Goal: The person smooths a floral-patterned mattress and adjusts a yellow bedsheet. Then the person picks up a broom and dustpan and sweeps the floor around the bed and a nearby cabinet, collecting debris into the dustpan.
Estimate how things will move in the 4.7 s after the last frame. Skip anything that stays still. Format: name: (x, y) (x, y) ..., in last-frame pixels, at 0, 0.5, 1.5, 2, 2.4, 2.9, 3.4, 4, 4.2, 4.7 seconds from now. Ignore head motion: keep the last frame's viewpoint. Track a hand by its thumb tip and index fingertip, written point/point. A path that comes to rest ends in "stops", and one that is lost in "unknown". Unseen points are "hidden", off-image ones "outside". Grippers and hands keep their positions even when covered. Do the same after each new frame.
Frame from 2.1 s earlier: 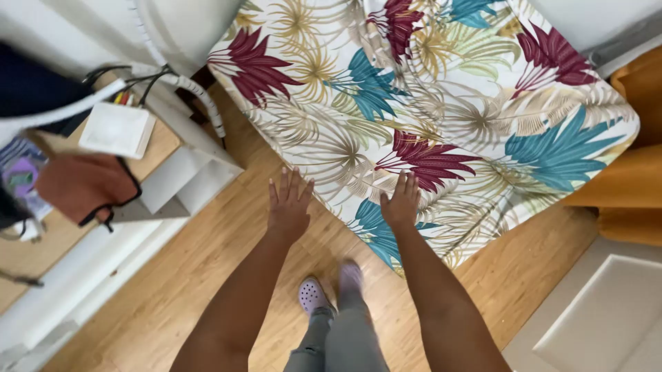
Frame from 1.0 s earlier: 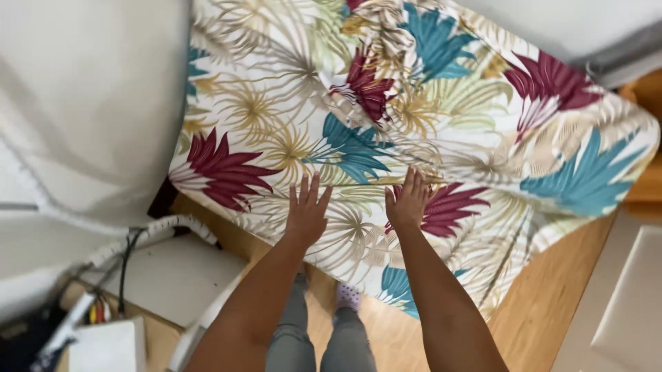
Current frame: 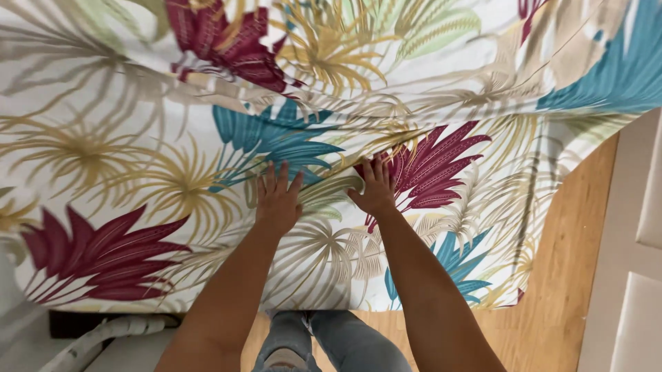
floral-patterned mattress cover: (310, 145) (327, 152) (352, 148) (352, 148) (352, 148) (305, 116) (296, 95) (304, 101) (311, 102) (314, 127)
left hand: (301, 209)/(301, 172) (306, 203)/(304, 168) (320, 216)/(326, 162) (316, 224)/(303, 168) (197, 235)/(156, 188) (159, 136)/(128, 113) (133, 68)/(100, 26) (142, 71)/(99, 34) (160, 98)/(121, 61) (244, 161)/(232, 116)
right hand: (346, 192)/(366, 155) (348, 141)/(356, 127) (410, 206)/(442, 161) (409, 200)/(438, 148) (286, 162)/(286, 102) (197, 41)/outside (207, 32)/outside (223, 36)/outside (225, 48)/outside (269, 70)/(260, 26)

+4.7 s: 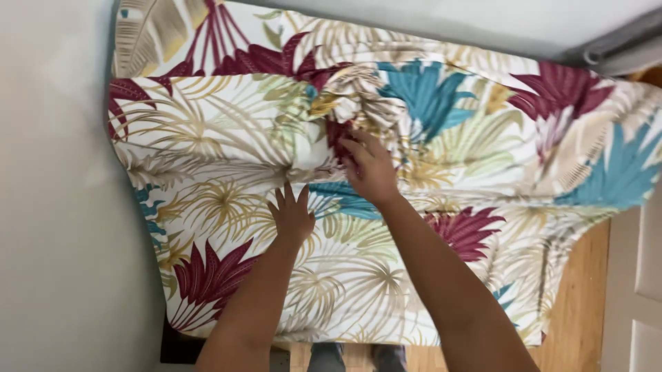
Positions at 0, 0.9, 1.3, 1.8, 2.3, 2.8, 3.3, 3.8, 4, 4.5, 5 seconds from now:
floral-patterned mattress cover: (357, 186) (371, 179) (367, 175) (365, 181) (373, 179) (420, 191) stops
left hand: (312, 215)/(304, 184) (376, 156)/(375, 120) (309, 108)/(280, 88) (271, 108)/(266, 85) (310, 157)/(309, 124) (405, 270)/(433, 241) (484, 371)/(512, 345) outside outside outside outside
right hand: (347, 163)/(344, 141) (422, 200)/(436, 159) (422, 195)/(443, 151) (415, 193)/(435, 152) (425, 202)/(450, 166) (506, 298)/(543, 268) (585, 367)/(623, 337) (599, 354)/(638, 323) (591, 361)/(622, 323) outside outside

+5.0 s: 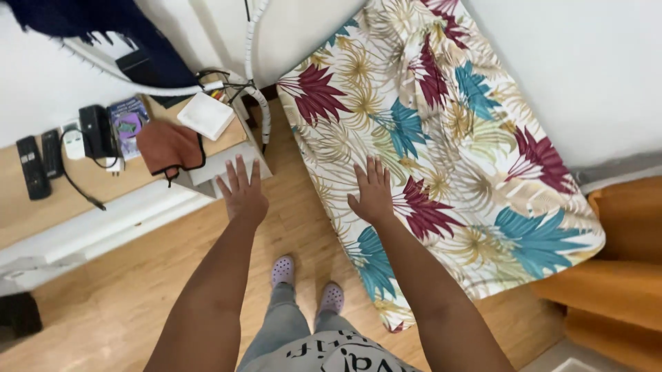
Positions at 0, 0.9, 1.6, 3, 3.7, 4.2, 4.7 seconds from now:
left hand: (258, 193)/(254, 159) (339, 208)/(355, 180) (398, 324)/(420, 331) outside outside outside outside
right hand: (349, 195)/(357, 162) (414, 257)/(444, 240) outside outside outside outside outside

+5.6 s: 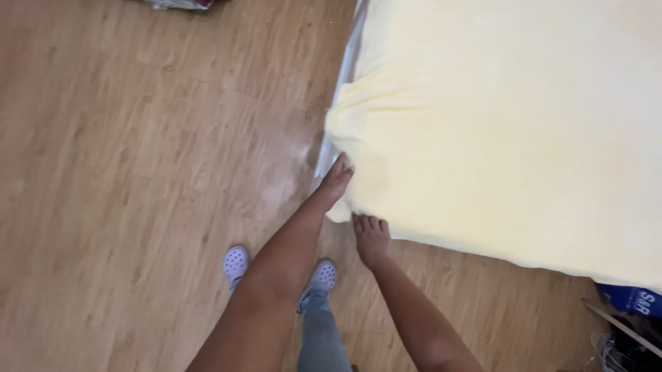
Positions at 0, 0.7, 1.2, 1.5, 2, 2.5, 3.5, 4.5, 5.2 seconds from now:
yellow bedsheet: (502, 129) (519, 148) (513, 156) (511, 153) (508, 155) (517, 160) (507, 165) (485, 140) (522, 106)
left hand: (353, 170)/(345, 154) (354, 191)/(344, 190) (332, 199)/(322, 194) (328, 218)/(324, 205) (332, 214)/(317, 207) (340, 203)/(349, 198) (318, 206)/(323, 207) (350, 184)/(368, 179) (315, 149)/(321, 157)
right hand: (361, 234)/(357, 214) (396, 239)/(397, 243) (411, 235)/(407, 233) (409, 249)/(413, 251) (420, 244)/(417, 245) (444, 240)/(428, 230) (438, 253)/(420, 240) (395, 207)/(382, 205) (368, 203)/(365, 207)

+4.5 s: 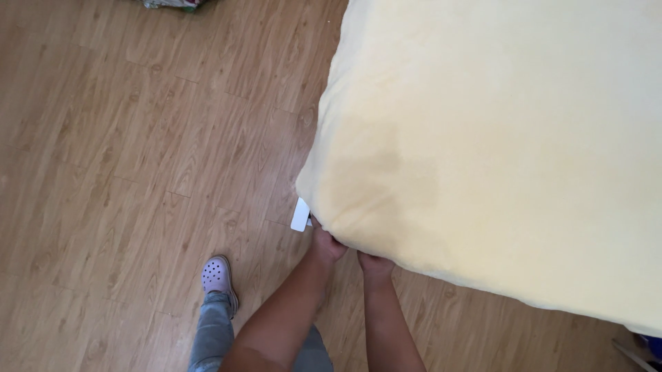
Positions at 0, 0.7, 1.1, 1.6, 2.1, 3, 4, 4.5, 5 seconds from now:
yellow bedsheet: (486, 150) (534, 106) (536, 135) (536, 135) (536, 135) (536, 135) outside outside outside
left hand: (320, 200)/(343, 193) (295, 160)/(304, 168) (228, 79)/(239, 82) outside outside outside outside outside outside
right hand: (378, 224)/(363, 222) (350, 219)/(346, 223) (345, 107)/(339, 100) (376, 47)/(383, 39) outside outside outside outside outside

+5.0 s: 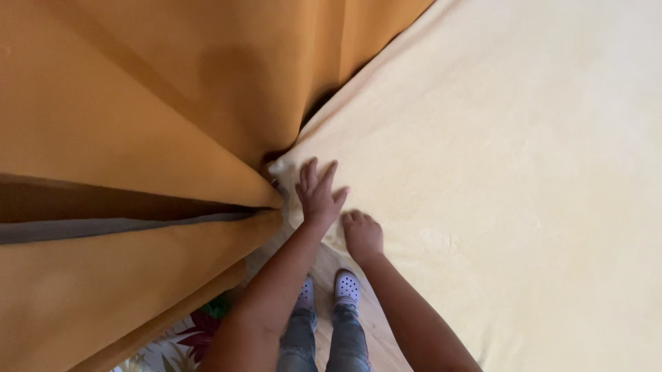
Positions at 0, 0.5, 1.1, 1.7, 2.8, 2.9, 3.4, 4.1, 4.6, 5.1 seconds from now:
yellow bedsheet: (491, 186) (489, 184) (541, 217) (551, 218) stops
left hand: (347, 190)/(334, 160) (319, 222)/(297, 224) (321, 256)/(304, 244) (366, 276)/(358, 257) (661, 369)/(645, 343) outside outside outside outside outside
right hand: (349, 227)/(347, 221) (374, 269)/(379, 259) (390, 309)/(384, 282) (509, 339)/(523, 314) outside outside outside outside outside outside

